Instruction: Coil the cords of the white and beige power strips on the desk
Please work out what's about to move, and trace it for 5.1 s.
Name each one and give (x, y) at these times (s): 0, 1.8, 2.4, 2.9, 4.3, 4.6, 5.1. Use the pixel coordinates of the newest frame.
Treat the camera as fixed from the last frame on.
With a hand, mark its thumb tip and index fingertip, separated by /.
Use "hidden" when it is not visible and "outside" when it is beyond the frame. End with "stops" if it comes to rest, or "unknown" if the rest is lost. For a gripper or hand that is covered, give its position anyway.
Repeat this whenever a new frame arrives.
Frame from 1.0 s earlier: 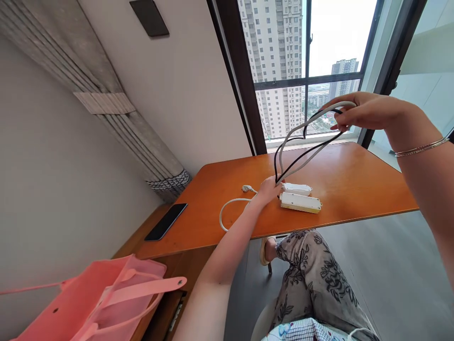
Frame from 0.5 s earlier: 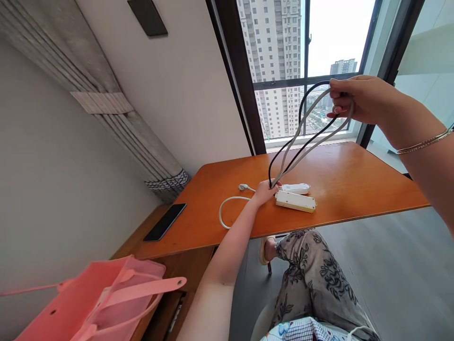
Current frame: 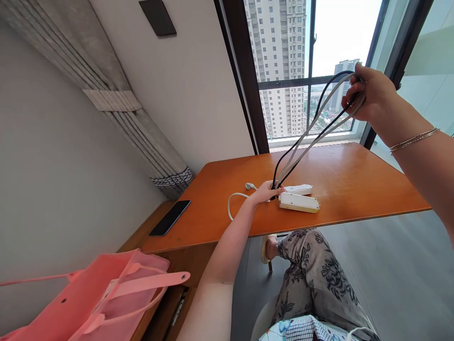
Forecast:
white and beige power strips with bundled black and white cords: (292, 188) (274, 197) (285, 192) (297, 189) (300, 193) stops
left hand: (287, 191)/(282, 191) (284, 184)/(278, 187) (269, 162)/(266, 171) (278, 155)/(289, 173) (298, 184)/(294, 187) (295, 186)/(291, 187) (295, 186)/(296, 186)

